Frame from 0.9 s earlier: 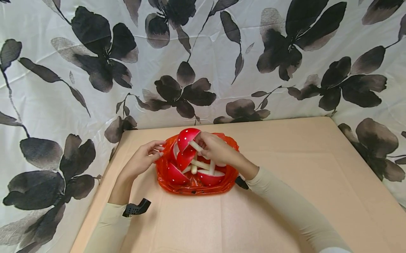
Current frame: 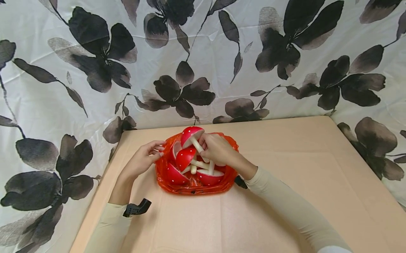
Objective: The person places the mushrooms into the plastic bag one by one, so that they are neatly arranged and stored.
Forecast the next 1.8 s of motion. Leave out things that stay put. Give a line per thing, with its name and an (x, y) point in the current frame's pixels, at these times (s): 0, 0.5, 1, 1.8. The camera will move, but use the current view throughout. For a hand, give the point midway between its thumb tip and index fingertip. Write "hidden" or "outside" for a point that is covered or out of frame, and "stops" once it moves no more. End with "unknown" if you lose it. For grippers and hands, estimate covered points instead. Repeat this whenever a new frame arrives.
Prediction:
red-capped toy mushroom with white spots: (193, 139) (198, 132) (200, 143) (206, 160)
right hand: (199, 150) (204, 142) (212, 141) (209, 145)

